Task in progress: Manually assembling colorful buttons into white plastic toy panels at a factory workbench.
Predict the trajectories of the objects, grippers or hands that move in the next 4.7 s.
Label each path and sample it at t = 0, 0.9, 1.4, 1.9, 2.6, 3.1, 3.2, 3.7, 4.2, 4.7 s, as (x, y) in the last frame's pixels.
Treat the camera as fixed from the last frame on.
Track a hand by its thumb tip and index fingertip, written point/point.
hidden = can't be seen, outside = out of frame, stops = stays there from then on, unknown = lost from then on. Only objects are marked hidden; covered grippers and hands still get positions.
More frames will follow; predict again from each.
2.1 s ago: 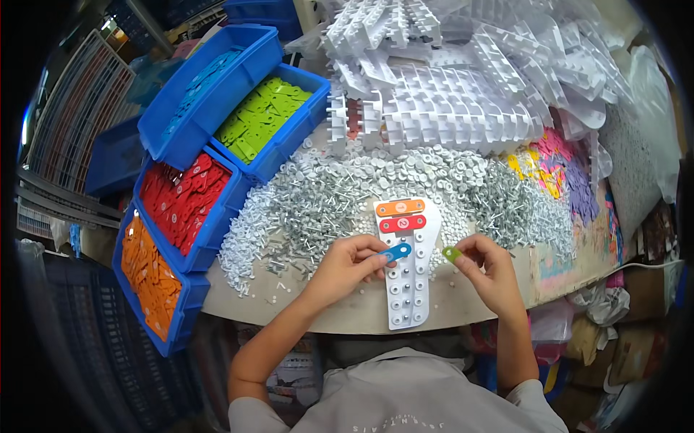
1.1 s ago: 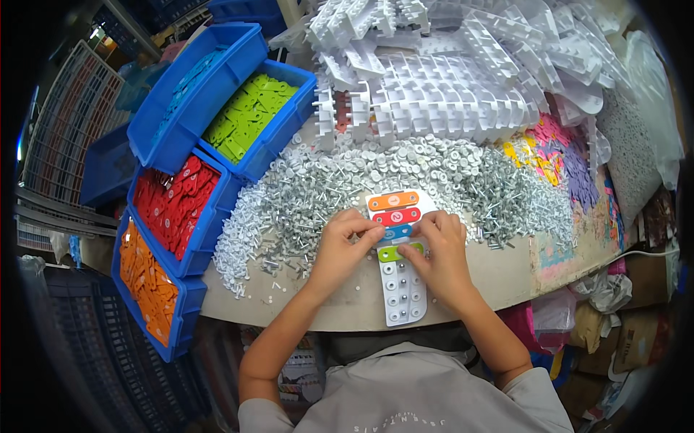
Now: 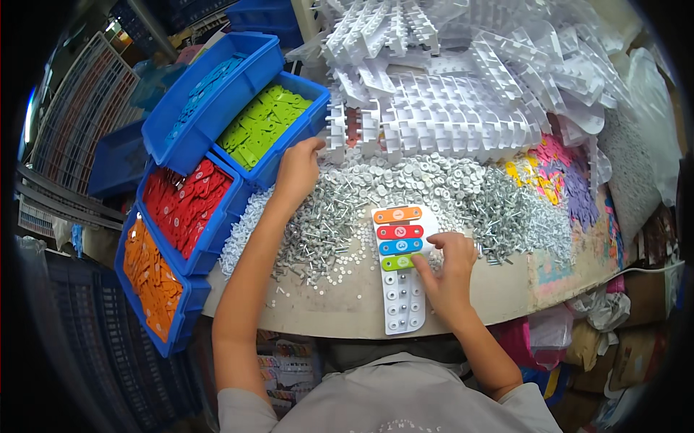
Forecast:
salmon xylophone key: hidden hidden hidden hidden (353, 206) (398, 275) (398, 277) (403, 275) (363, 268) (404, 275)
yellow xylophone key: hidden hidden hidden hidden (493, 246) (451, 277) (452, 277) (435, 294) (402, 297) (404, 293)
left hand: (315, 150)/(320, 142) (321, 157)/(318, 155) (322, 160)/(314, 159) (325, 170)/(317, 163) (345, 211)/(348, 209) (391, 279)/(393, 277) (391, 284)/(392, 281) (394, 279)/(392, 274) (361, 268)/(368, 266) (402, 276)/(397, 273)
right hand: (417, 260)/(431, 243) (428, 258)/(429, 241) (515, 206)/(517, 197) (510, 177)/(515, 176) (490, 249)/(501, 245) (457, 287)/(464, 270) (456, 285)/(462, 261) (448, 293)/(453, 288) (413, 295)/(419, 294) (410, 290)/(431, 285)

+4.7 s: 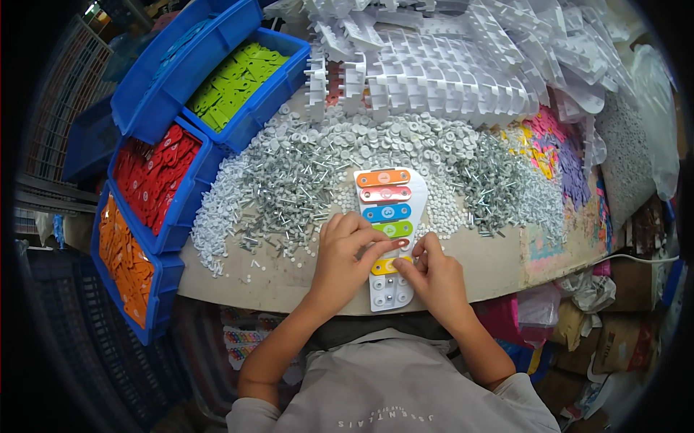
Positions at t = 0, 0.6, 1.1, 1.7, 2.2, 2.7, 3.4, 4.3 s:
pink xylophone key: hidden hidden hidden hidden (500, 216) (393, 297) (390, 283) (389, 283)
left hand: (389, 247)/(383, 243) (383, 251)/(370, 235) (360, 255)/(351, 256) (355, 271)/(348, 273) (361, 276)/(359, 269) (382, 293)/(373, 294) (357, 281)/(344, 283) (334, 275)/(329, 274)
right hand: (397, 262)/(419, 257) (414, 257)/(432, 250) (538, 167)/(535, 158) (541, 161)/(544, 159) (516, 203)/(510, 212) (403, 303)/(403, 299) (433, 261)/(440, 262) (569, 215)/(564, 213)

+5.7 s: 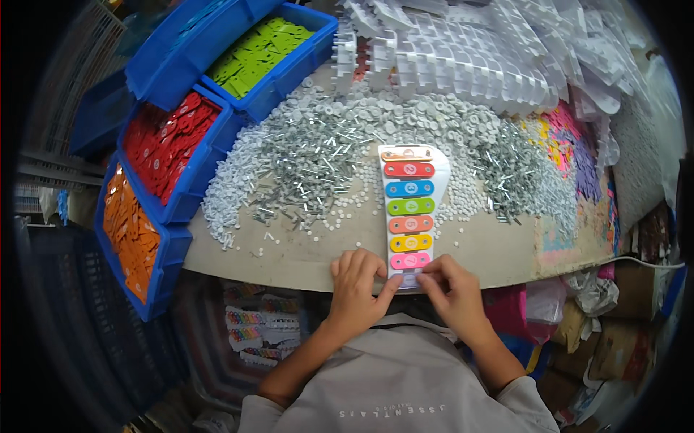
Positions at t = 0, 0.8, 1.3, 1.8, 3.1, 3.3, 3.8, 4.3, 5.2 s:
left hand: (398, 278)/(383, 273) (242, 226)/(238, 227) (273, 227)/(268, 225) (384, 197)/(386, 183) (391, 146)/(393, 150) (394, 147)/(396, 152) (402, 152)/(386, 156) (394, 156)/(381, 153) (263, 173)/(264, 169)
right hand: (423, 277)/(431, 274) (554, 221)/(560, 216) (556, 216)/(558, 218) (560, 215)/(561, 218) (435, 149)/(442, 152) (434, 154)/(444, 155) (429, 153)/(441, 162) (453, 154)/(460, 155) (542, 235)/(546, 241)

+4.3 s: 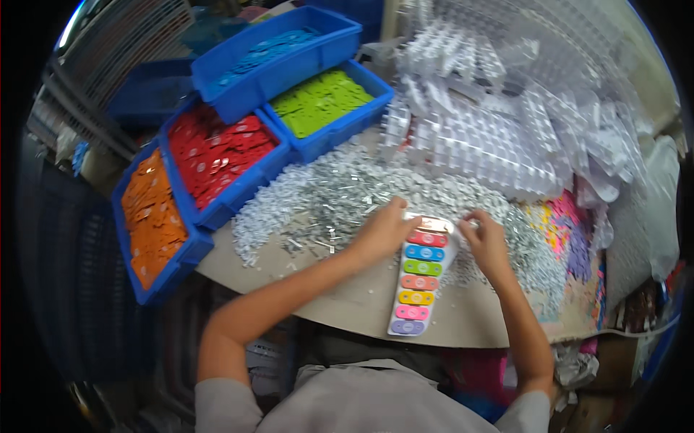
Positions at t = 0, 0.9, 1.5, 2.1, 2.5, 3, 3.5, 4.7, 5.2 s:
left hand: (414, 221)/(402, 215) (295, 208)/(298, 204) (293, 205)/(292, 203) (405, 234)/(408, 235) (417, 232)/(417, 233) (416, 234)/(404, 223) (409, 231)/(399, 227) (280, 212)/(278, 213) (359, 247)/(358, 246)
right hand: (464, 227)/(469, 228) (529, 307)/(532, 312) (530, 299)/(531, 303) (449, 241)/(450, 249) (450, 240)/(460, 240) (440, 237)/(448, 234) (433, 239)/(444, 227) (498, 282)/(498, 280) (445, 255)/(443, 257)

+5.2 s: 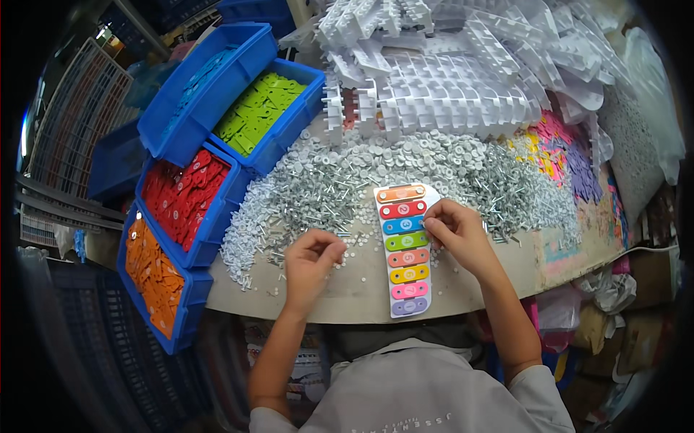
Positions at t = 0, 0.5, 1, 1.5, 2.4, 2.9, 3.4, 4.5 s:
left hand: (335, 241)/(334, 241) (388, 226)/(389, 225) (399, 223)/(383, 214) (396, 225)/(380, 210) (284, 213)/(277, 214) (280, 225)/(283, 227) (381, 243)/(386, 240) (401, 239)/(395, 230)
right hand: (428, 221)/(427, 224) (424, 218)/(440, 218) (418, 220)/(430, 195) (424, 217)/(436, 187) (568, 239)/(571, 236) (569, 235)/(572, 235) (460, 233)/(460, 229) (423, 235)/(424, 238)

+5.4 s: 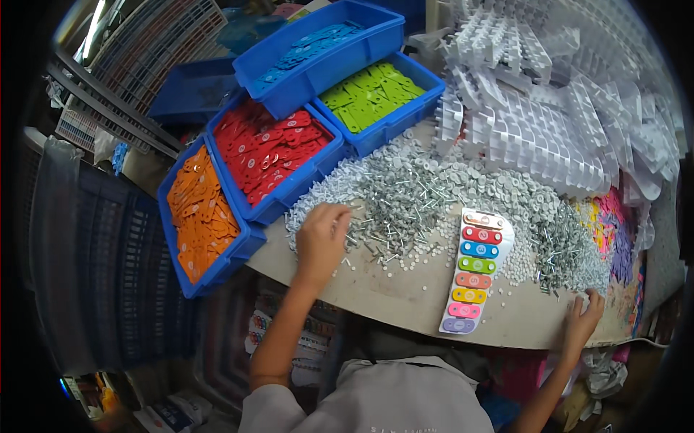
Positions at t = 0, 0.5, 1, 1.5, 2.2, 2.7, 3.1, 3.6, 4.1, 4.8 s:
left hand: (348, 216)/(348, 213) (337, 222)/(331, 220) (336, 218)/(331, 219) (427, 273)/(432, 270) (458, 278)/(455, 272) (455, 281)/(453, 277) (455, 280)/(448, 271) (461, 280)/(454, 254) (471, 282)/(465, 259) (357, 242)/(356, 240)
right hand: (584, 295)/(589, 289) (585, 297)/(588, 295) (586, 293)/(586, 296) (583, 290)/(585, 292) (586, 296)/(583, 296) (492, 281)/(497, 273) (488, 292)/(489, 279) (482, 281)/(495, 281) (478, 281)/(480, 297) (593, 298)/(599, 291)

